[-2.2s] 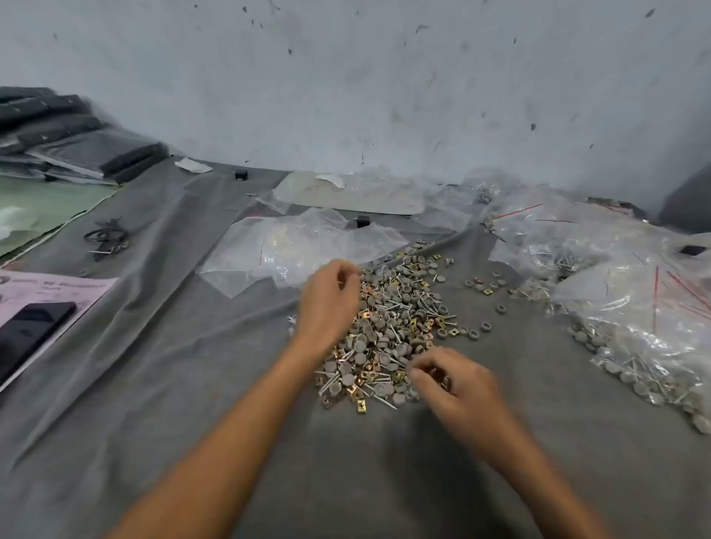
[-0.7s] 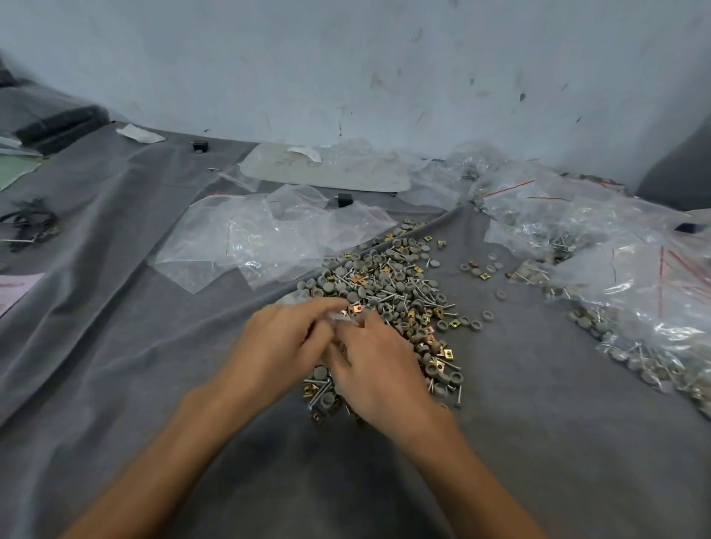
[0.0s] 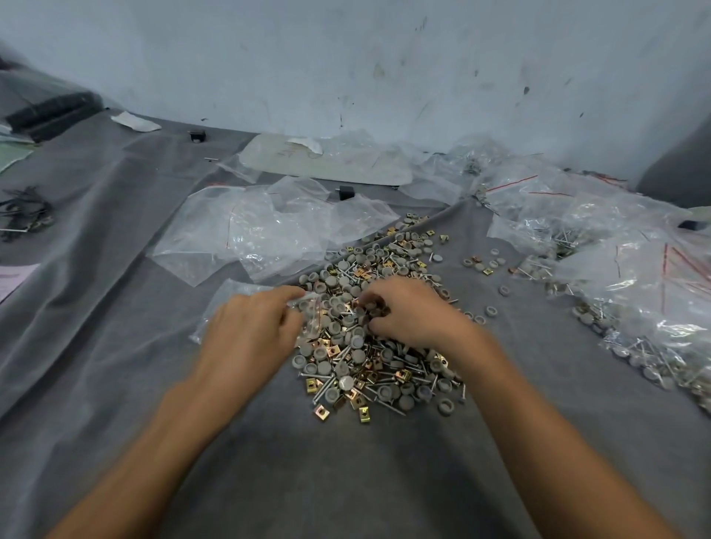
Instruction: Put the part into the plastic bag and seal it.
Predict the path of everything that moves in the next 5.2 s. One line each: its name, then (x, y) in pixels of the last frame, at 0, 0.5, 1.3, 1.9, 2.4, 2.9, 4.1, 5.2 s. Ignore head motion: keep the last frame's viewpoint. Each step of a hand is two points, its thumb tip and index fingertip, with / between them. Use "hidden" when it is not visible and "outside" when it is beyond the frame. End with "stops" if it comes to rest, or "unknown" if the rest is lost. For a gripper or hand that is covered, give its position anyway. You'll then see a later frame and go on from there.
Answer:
clear zip bag with red seal: (247, 303) (263, 284) (298, 348) (294, 350) (296, 322) (310, 334) (296, 326) (285, 332)
grey round caps: hidden (380, 312) (327, 324) hidden hidden hidden hidden hidden
left hand: (293, 303)/(309, 284) (288, 299)/(293, 291) (307, 312)/(324, 318) (311, 298)/(338, 293) (281, 303)/(310, 281) (298, 312)/(323, 292) (277, 301)/(309, 286) (276, 299)/(313, 296)
right hand: (368, 324)/(359, 298) (376, 325)/(377, 319) (320, 333)/(321, 329) (316, 321)/(315, 323) (341, 393)/(341, 369) (348, 344)/(349, 338) (325, 366)/(314, 361) (329, 330)/(296, 340)

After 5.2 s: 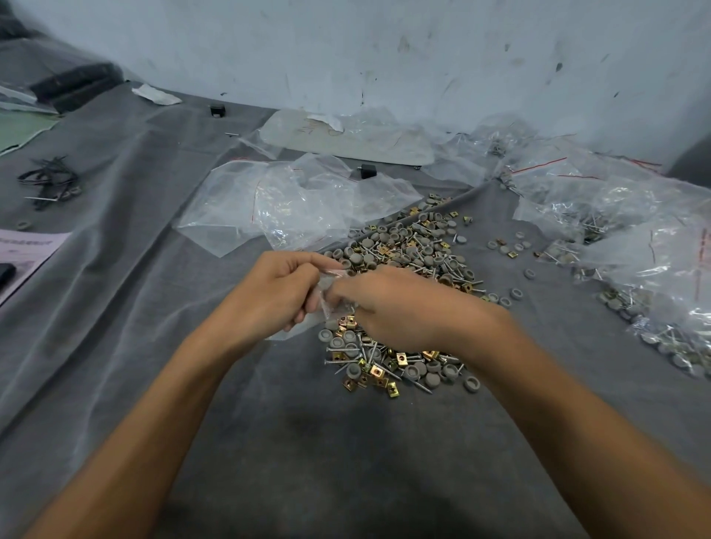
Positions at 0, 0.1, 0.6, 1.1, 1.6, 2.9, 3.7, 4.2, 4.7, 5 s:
clear zip bag with red seal: (314, 304) (313, 300) (308, 281) (310, 283) (312, 283) (320, 285) (324, 289) (329, 294) (327, 295) (325, 299)
brass square clips: hidden hidden hidden hidden hidden hidden (367, 298) (385, 256) (346, 254) (339, 269)
left hand: (306, 271)/(343, 269) (299, 267)/(334, 265) (288, 249)/(312, 238) (291, 253)/(317, 243) (289, 254)/(316, 244) (299, 261)/(326, 251) (306, 266)/(334, 257) (313, 271)/(341, 261) stops
right hand: (360, 303)/(326, 312) (353, 292)/(320, 302) (371, 281)/(354, 280) (342, 330)/(342, 306) (334, 347)/(332, 317) (334, 351)/(335, 331) (376, 307)/(367, 298) (388, 270)/(382, 254) (340, 265)/(344, 250) (335, 280)/(327, 260)

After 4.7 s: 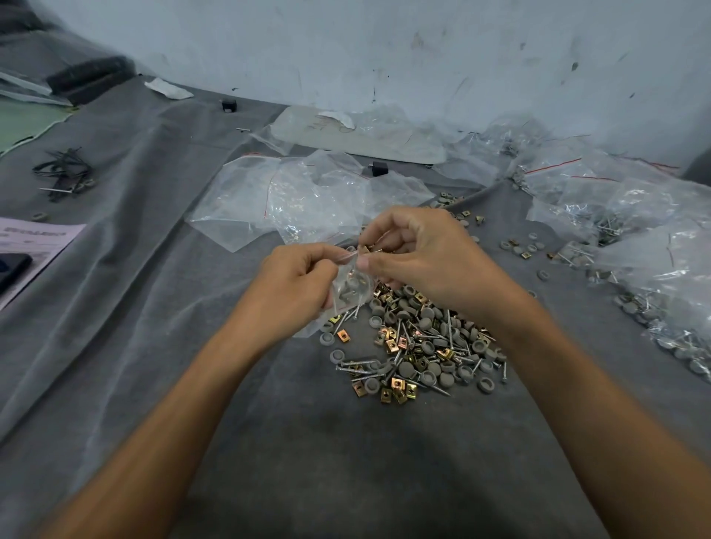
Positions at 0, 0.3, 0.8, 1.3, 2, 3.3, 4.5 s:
clear zip bag with red seal: (342, 292) (340, 296) (336, 286) (337, 285) (337, 287) (333, 284) (284, 263)
brass square clips: (363, 251) (356, 266) hidden hidden hidden hidden hidden
left hand: (326, 264)/(355, 259) (324, 265)/(353, 259) (317, 258)/(345, 253) (317, 258)/(345, 252) (320, 263)/(350, 254) (313, 258)/(344, 251) (286, 230)/(292, 213)
right hand: (357, 262)/(362, 247) (352, 277)/(344, 256) (384, 334)/(371, 329) (393, 339)/(379, 322) (392, 287)/(385, 286) (346, 338)/(341, 331) (359, 324)/(356, 324)

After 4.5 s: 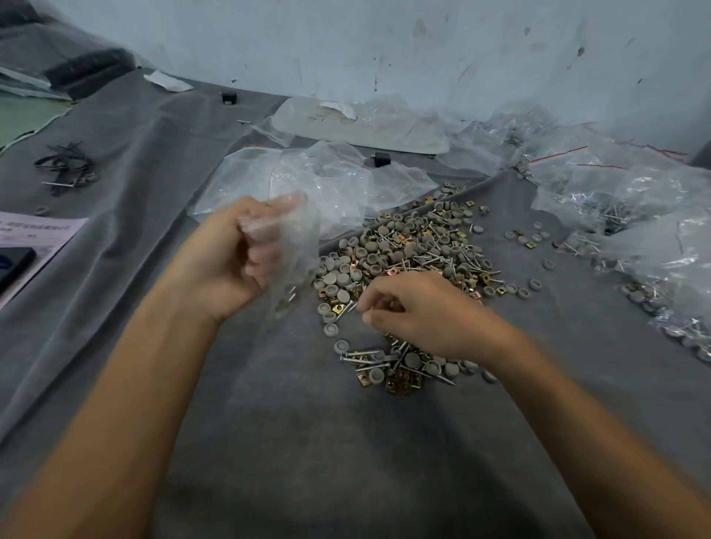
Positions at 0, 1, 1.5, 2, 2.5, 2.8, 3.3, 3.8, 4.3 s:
clear zip bag with red seal: (287, 253) (295, 266) (320, 264) (335, 269) (345, 279) (345, 277) (337, 270) stops
silver screws: (361, 356) (361, 356) (361, 351) (397, 284) (368, 256) (367, 246) hidden hidden hidden
silver screws: hidden hidden hidden hidden hidden hidden hidden (404, 339) (403, 323)
left hand: (288, 220)/(294, 202) (294, 235)/(322, 222) (314, 246)/(344, 235) (323, 256)/(357, 247) (336, 256)/(365, 249) (336, 252)/(365, 246) (325, 252)/(357, 243) stops
right hand: (363, 314)/(360, 314) (355, 323)/(355, 326) (370, 354)/(369, 350) (396, 286)/(399, 296) (372, 253)/(357, 252) (369, 253)/(358, 238) (412, 338)/(399, 339) (404, 343)/(407, 328) (396, 318)/(410, 319)

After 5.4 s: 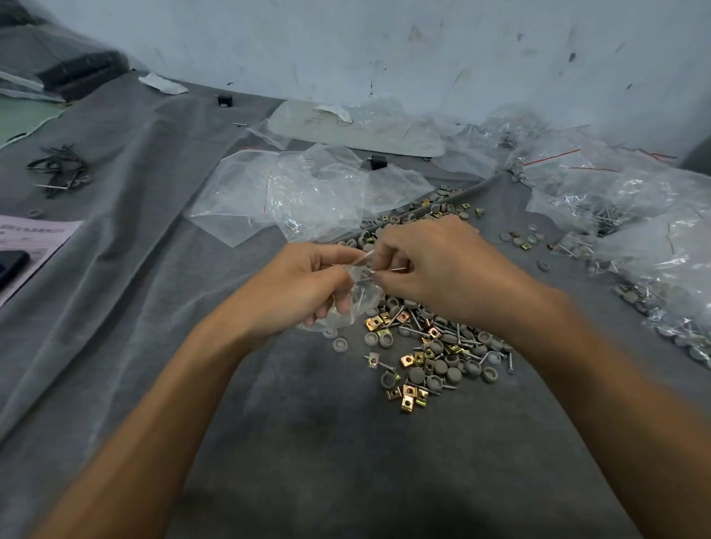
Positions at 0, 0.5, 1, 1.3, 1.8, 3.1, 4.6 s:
clear zip bag with red seal: (344, 298) (336, 282) (341, 273) (330, 276) (327, 275) (309, 283) hidden
left hand: (345, 280)/(374, 252) (328, 263)/(359, 240) (328, 263)/(358, 238) (326, 263)/(356, 241) (329, 267)/(359, 243) (332, 265)/(368, 242) (344, 223)/(349, 233)
right hand: (372, 273)/(378, 273) (389, 248)/(383, 246) (411, 330)/(419, 319) (414, 324)/(432, 322) (431, 268)/(441, 284) (393, 261)/(350, 262) (361, 231)/(365, 208)

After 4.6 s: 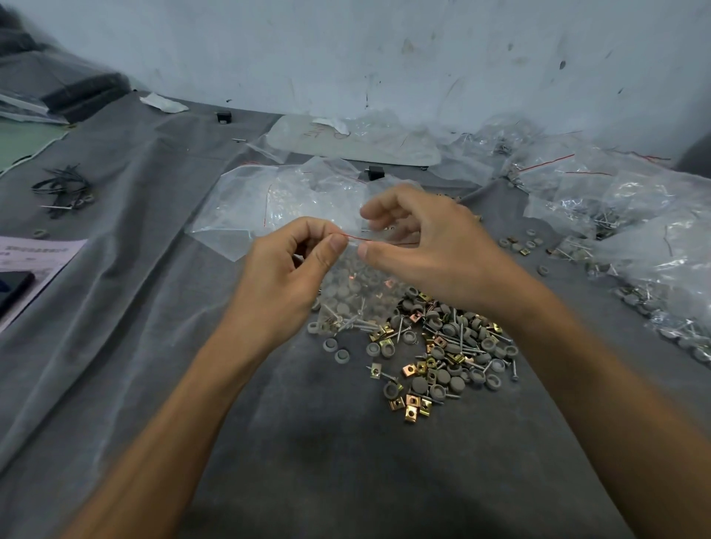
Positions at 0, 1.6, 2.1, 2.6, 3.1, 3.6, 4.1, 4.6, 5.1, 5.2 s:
clear zip bag with red seal: hidden (535, 280) hidden outside outside outside hidden hidden hidden hidden
clear zip bag with red seal: (372, 194) (372, 194) (372, 194) (372, 194) (372, 194) (376, 203) (424, 198) (417, 239) (406, 270) (404, 267)
right hand: (359, 243)/(362, 221) (404, 283)/(407, 225) (548, 228)/(546, 234) outside (378, 237)/(372, 224) (396, 212)/(392, 224) (497, 195)/(491, 199) (480, 252)/(462, 253) (425, 308)/(399, 273) (425, 307)/(367, 279)

